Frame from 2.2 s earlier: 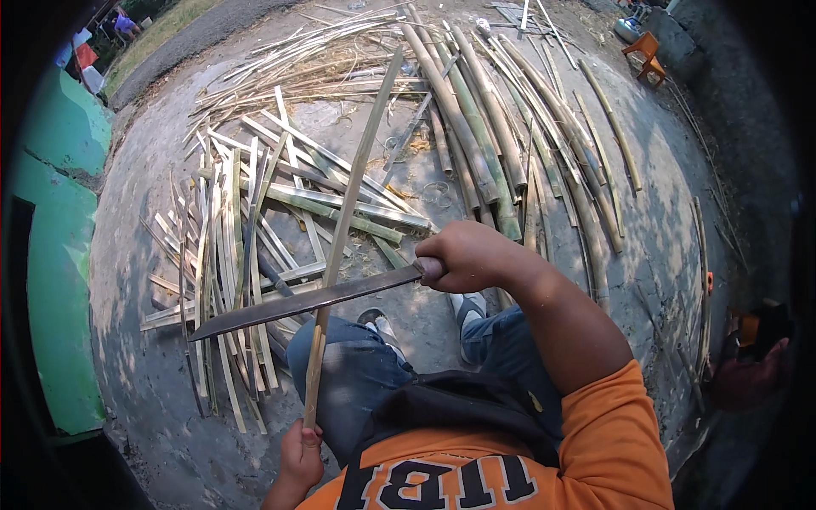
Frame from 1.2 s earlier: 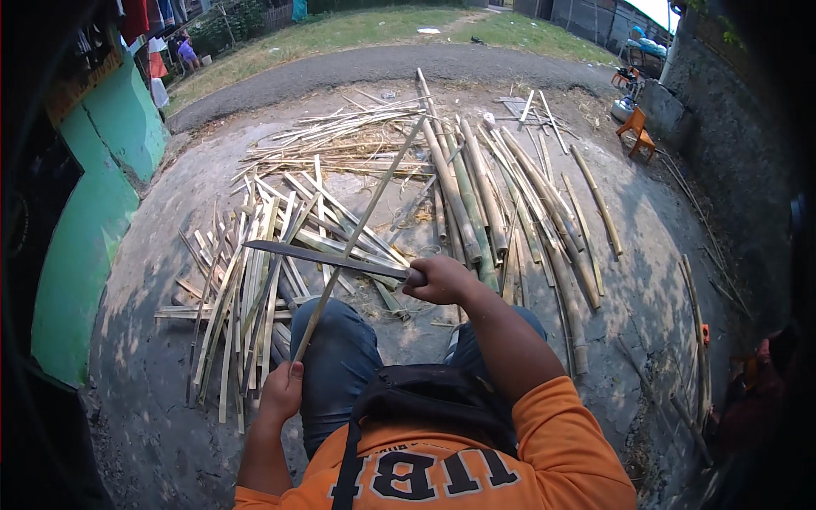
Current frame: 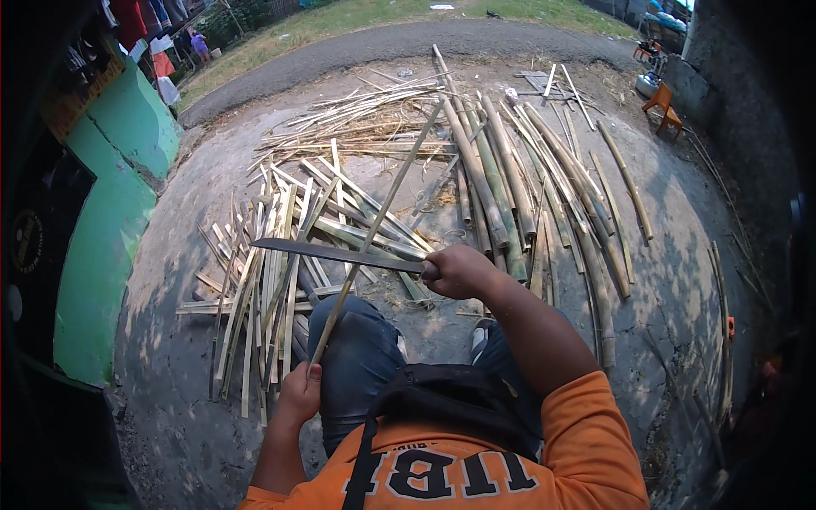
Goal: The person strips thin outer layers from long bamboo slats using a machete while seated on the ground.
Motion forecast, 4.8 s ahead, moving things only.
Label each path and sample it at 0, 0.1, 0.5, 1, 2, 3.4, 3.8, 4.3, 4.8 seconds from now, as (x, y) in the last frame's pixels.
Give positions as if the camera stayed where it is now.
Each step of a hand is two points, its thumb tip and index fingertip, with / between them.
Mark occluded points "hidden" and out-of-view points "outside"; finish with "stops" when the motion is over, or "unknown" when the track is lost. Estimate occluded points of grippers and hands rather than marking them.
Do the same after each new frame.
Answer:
long steel machete: (343, 255) (342, 273) (333, 287) (342, 289) (355, 277) (354, 278) (362, 245) (364, 237) (365, 233)
right hand: (429, 274)/(435, 271) (432, 275)/(438, 272) (426, 284)/(430, 279) (437, 276)/(440, 278) (441, 289)/(447, 276) (444, 278)/(449, 275) (448, 270)/(456, 268) (444, 272)/(454, 266) (446, 268)/(456, 262)

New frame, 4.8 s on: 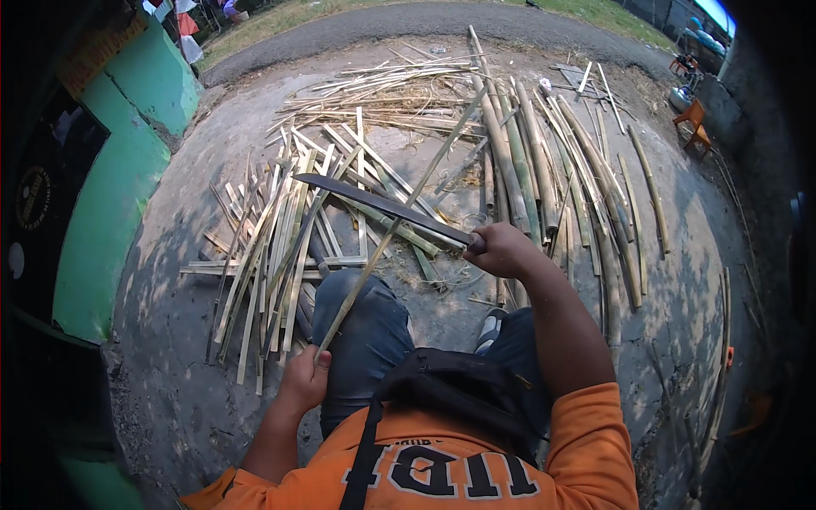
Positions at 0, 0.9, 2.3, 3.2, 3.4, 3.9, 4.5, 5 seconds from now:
long steel machete: (388, 205) (373, 217) (343, 252) (358, 227) (407, 183) (407, 182) (413, 178) (413, 168)
left hand: (331, 349)/(321, 360) (320, 344)/(321, 363) stops
right hand: (469, 252)/(479, 246) (463, 244)/(468, 245) (442, 259)/(443, 259) (459, 239)/(461, 239) (488, 230)/(487, 229) (488, 229)/(486, 229) (491, 222)/(492, 223) (487, 218)/(489, 220)

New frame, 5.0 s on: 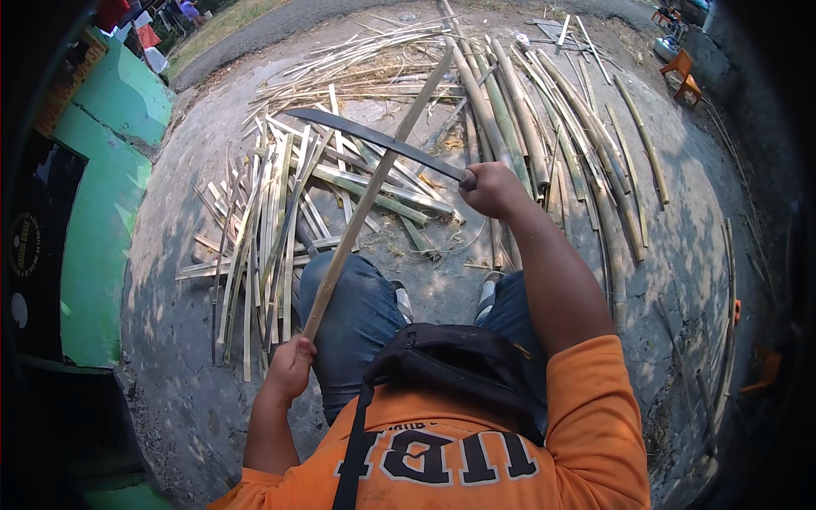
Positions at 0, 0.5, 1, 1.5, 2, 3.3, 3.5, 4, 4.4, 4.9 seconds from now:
long steel machete: (381, 139) (344, 240) (356, 192) (387, 136) (402, 130) (409, 127) (356, 166) (411, 117) (420, 104) (360, 197)
long bamboo slat: (372, 190) (379, 187) (384, 193) (384, 191) (390, 194) (387, 195) (387, 186) stops
right hand: (465, 181)/(469, 182) (450, 214)/(449, 210) (457, 201)/(459, 197) (476, 182)/(476, 181) (477, 176)/(486, 177) (473, 183)/(479, 179) (451, 195)/(462, 192) (483, 173)/(490, 173) (488, 168)/(492, 167) (470, 194)/(470, 192)

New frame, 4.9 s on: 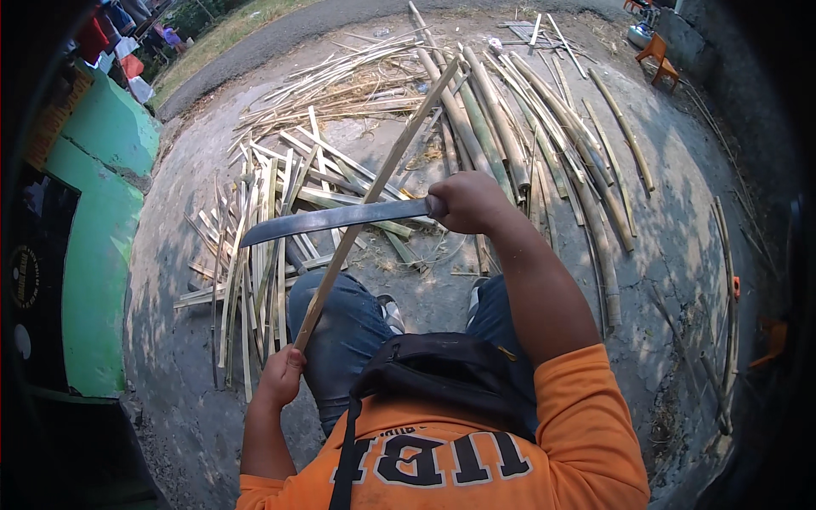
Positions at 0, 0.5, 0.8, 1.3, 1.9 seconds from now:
long steel machete: (340, 215) (400, 115) (350, 186) (430, 92) (417, 101)
right hand: (446, 204)/(447, 201) (467, 174)/(473, 172) (455, 192)/(457, 190) (481, 162)/(485, 160) (472, 168)/(480, 162)

